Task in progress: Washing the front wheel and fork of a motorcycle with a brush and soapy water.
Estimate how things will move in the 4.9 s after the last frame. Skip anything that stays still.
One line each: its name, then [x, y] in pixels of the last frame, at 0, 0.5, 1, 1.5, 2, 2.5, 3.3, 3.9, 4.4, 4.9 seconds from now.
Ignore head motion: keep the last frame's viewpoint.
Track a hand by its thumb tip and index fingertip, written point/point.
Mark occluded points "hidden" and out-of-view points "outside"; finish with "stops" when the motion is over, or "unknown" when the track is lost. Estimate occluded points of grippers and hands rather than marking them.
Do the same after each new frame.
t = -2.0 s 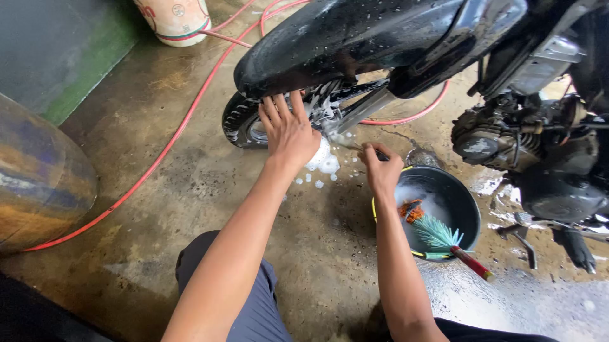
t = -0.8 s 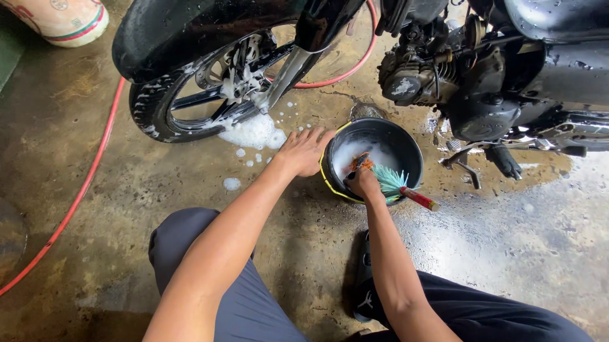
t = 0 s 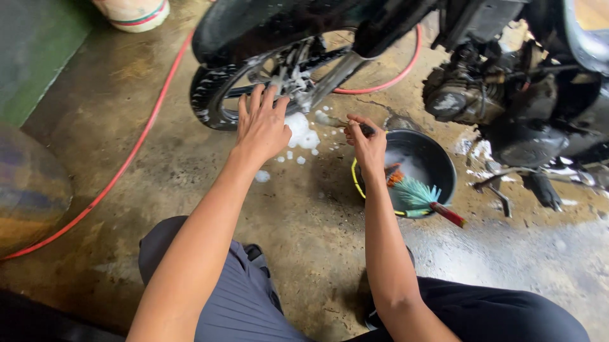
small black-handled paintbrush: [343, 123] [313, 120] [309, 106] [307, 103] [303, 109] [301, 111] [295, 113] [291, 112] stops
left hand: [283, 127]/[284, 103] [246, 110]/[220, 64] [252, 85]/[216, 61] [254, 91]/[216, 62] [256, 94]/[218, 64] [257, 99]/[219, 64] stops
right hand: [350, 121]/[348, 118] [317, 118]/[315, 120] [312, 108]/[312, 102] [308, 107]/[304, 99] [304, 119]/[299, 112] [304, 119]/[298, 109] [293, 120]/[288, 112] [293, 122]/[287, 115] stops

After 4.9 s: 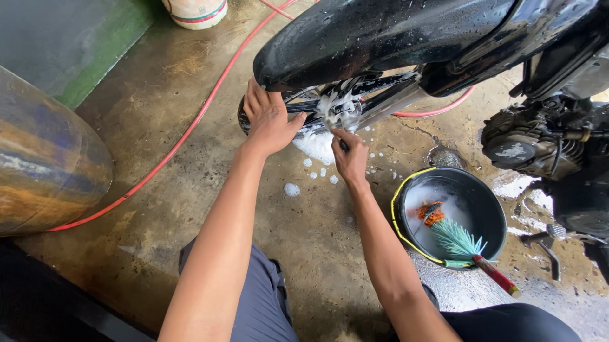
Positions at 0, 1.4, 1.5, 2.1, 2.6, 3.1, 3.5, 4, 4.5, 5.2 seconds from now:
small black-handled paintbrush: [335, 127] [381, 108] [375, 110] [367, 105] [353, 107] [340, 114] [332, 119] [324, 105] [326, 108] [340, 120]
left hand: [305, 114]/[273, 71] [304, 114]/[273, 72] [304, 115]/[272, 72] [304, 113]/[273, 70] [306, 114]/[274, 71] [305, 114]/[274, 72] [306, 114]/[274, 71] [306, 115]/[276, 72] [298, 103]/[275, 71] [326, 91]/[302, 72]
right hand: [333, 139]/[328, 131] [380, 112]/[378, 102] [367, 120]/[364, 109] [363, 117]/[365, 96] [352, 120]/[352, 104] [339, 129]/[339, 115] [331, 133]/[331, 122] [319, 121]/[321, 109] [323, 121]/[324, 106] [336, 125]/[339, 111]

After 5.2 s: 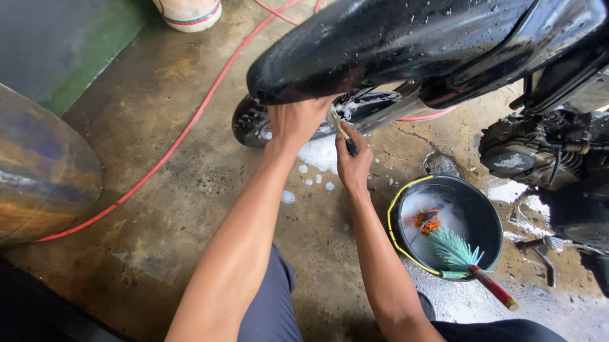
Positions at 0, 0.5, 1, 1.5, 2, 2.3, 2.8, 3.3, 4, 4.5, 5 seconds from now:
small black-handled paintbrush: [342, 130] [349, 122] [354, 127] [411, 159] [431, 214] [407, 227] [447, 191] [374, 161] [349, 121] [343, 115] [340, 112]
left hand: [330, 102]/[304, 83] [306, 100]/[280, 69] [330, 83]/[302, 50] [375, 164]/[386, 107] [402, 219]/[416, 193] [395, 223]/[400, 203] [380, 196]/[400, 171] [328, 150]/[338, 119] [296, 105]/[255, 76] [294, 97]/[262, 76] [298, 108]/[269, 79]
right hand: [338, 135]/[341, 121] [346, 131]/[350, 115] [354, 134]/[352, 123] [433, 148]/[410, 155] [423, 207]/[426, 209] [398, 227]/[407, 230] [465, 177]/[445, 184] [381, 160]/[374, 155] [347, 136]/[350, 122] [338, 125]/[338, 116] [340, 119]/[339, 110]

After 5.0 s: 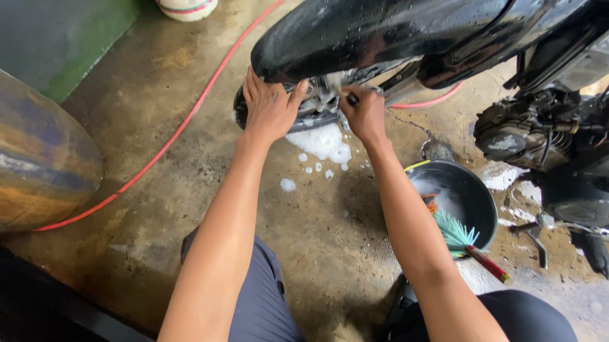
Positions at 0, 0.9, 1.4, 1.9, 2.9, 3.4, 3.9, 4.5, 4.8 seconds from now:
small black-handled paintbrush: [343, 91] [358, 92] [347, 95] [351, 91] [344, 90] [344, 91] [345, 93] [360, 99] [377, 93]
right hand: [342, 98]/[341, 90] [355, 102]/[356, 93] [340, 104]/[340, 94] [350, 98]/[350, 87] [342, 94]/[340, 83] [340, 100]/[340, 89] [348, 100]/[345, 93] [361, 110]/[360, 100] [373, 105]/[377, 91]

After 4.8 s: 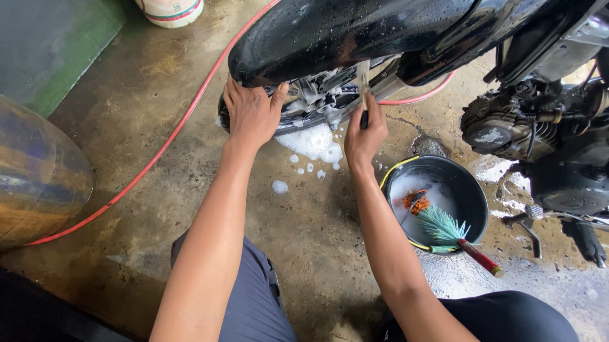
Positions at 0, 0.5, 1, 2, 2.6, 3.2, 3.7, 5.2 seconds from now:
small black-handled paintbrush: [364, 93] [355, 93] [352, 103] [335, 112] [325, 110] [318, 114] [356, 103] [324, 108]
right hand: [361, 105]/[364, 91] [354, 103]/[355, 93] [347, 109]/[351, 99] [335, 120]/[333, 109] [326, 118]/[325, 107] [319, 126]/[319, 111] [365, 107]/[359, 98] [325, 112]/[323, 101]

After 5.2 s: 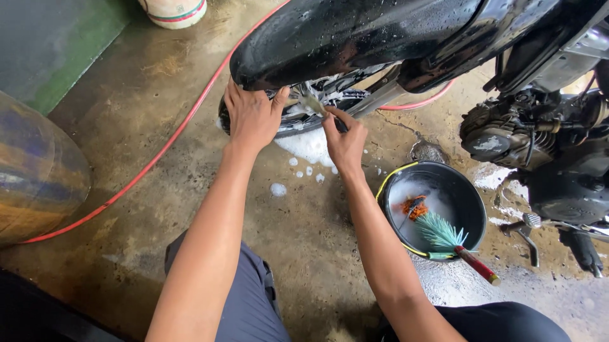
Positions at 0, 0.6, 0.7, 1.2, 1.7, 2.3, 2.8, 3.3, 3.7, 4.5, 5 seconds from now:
small black-handled paintbrush: [324, 113] [304, 111] [304, 112] [309, 111] [313, 118] stops
right hand: [325, 116]/[324, 106] [306, 129]/[301, 115] [308, 135]/[302, 123] [310, 131]/[306, 124] [315, 134]/[313, 121] [317, 136]/[318, 121] [314, 130]/[314, 115] [318, 131]/[315, 119] [316, 130]/[318, 115] [320, 122]/[324, 110] [318, 127]/[319, 114]

